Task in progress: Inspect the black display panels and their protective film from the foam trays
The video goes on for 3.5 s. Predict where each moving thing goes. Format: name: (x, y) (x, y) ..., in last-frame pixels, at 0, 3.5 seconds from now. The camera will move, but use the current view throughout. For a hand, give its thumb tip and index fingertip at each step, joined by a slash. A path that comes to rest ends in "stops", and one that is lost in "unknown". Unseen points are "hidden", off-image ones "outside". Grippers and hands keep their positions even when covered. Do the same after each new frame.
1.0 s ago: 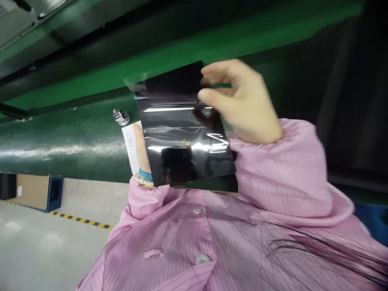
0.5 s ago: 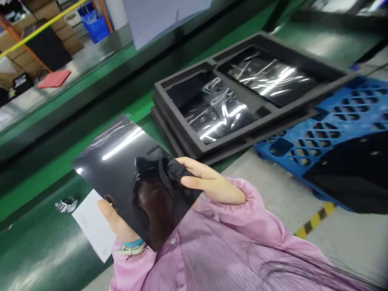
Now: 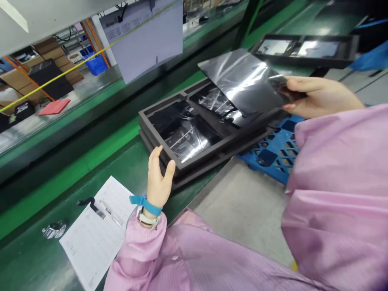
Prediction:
black display panel with film: (246, 81) (191, 125)
black display panel with film: (182, 131) (120, 193)
left hand: (172, 162)/(163, 148) (106, 214)/(104, 206)
right hand: (280, 85)/(267, 93) (159, 191)/(156, 197)

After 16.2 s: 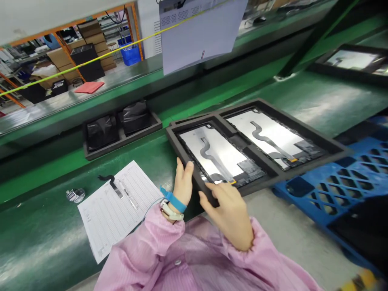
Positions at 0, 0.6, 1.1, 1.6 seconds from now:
foam tray of silver-backed panels: (252, 147) (250, 149) (245, 151) (250, 159)
silver-backed display panel with flex cable: (218, 155) (215, 154) (228, 140) (205, 129)
left hand: (188, 162)/(178, 155) (191, 168)/(177, 158) (194, 169)/(178, 160) (148, 162)/(165, 157)
right hand: (204, 190)/(206, 186) (206, 176)/(205, 156) (235, 159)/(228, 145) (228, 151)/(226, 135)

